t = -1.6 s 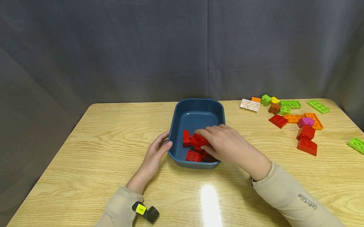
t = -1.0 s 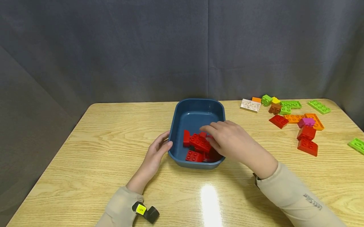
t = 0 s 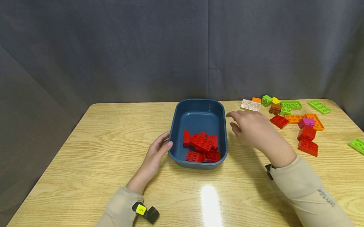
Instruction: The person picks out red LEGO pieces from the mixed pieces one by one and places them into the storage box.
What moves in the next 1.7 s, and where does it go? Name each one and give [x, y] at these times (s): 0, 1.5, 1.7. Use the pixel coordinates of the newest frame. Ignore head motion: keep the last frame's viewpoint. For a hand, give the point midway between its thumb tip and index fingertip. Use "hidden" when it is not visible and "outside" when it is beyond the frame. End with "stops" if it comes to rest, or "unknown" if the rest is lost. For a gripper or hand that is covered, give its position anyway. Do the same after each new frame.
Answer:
right hand: [228, 120] [262, 118] unknown

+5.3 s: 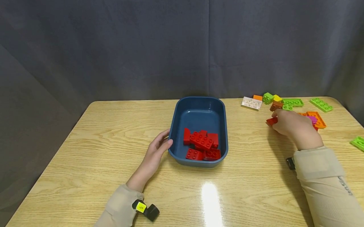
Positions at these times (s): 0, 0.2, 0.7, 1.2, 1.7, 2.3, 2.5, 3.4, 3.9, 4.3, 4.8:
red LEGO brick: [273, 122] [271, 120] [263, 116] [250, 116] [243, 116] [230, 116] [222, 119] [210, 132] stops
right hand: [269, 121] [267, 119] [256, 117] [245, 117] [238, 118] [225, 117] [219, 120] [208, 132] [207, 131] [213, 127] [237, 131]

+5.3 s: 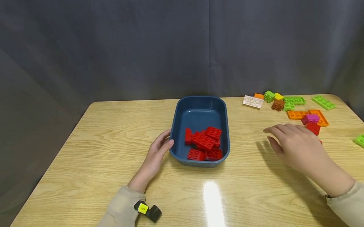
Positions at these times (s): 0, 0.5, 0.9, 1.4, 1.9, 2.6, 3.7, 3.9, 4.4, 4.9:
red LEGO brick: [312, 145] [312, 145] [312, 145] [309, 144] [309, 144] [309, 145] [281, 140] [274, 137] [257, 133] [247, 130]
right hand: [263, 134] [284, 136] [295, 137] [294, 139] [298, 143] [300, 144] [271, 139] [265, 136] [250, 132] [240, 128]

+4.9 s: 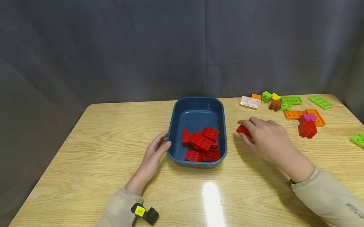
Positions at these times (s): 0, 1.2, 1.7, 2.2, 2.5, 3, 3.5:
red LEGO brick: [244, 131] [218, 121] [215, 124] [214, 125] [215, 124] [208, 114] [208, 114]
right hand: [237, 128] [213, 120] [210, 123] [210, 125] [214, 121] [227, 114] [240, 112]

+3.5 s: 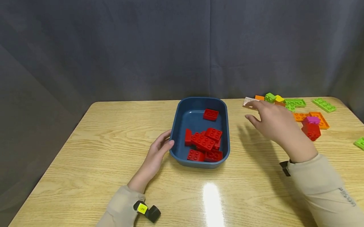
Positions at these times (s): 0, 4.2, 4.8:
tall red LEGO block: [312, 131] [297, 122] hidden
right hand: [243, 113] [292, 122] unknown

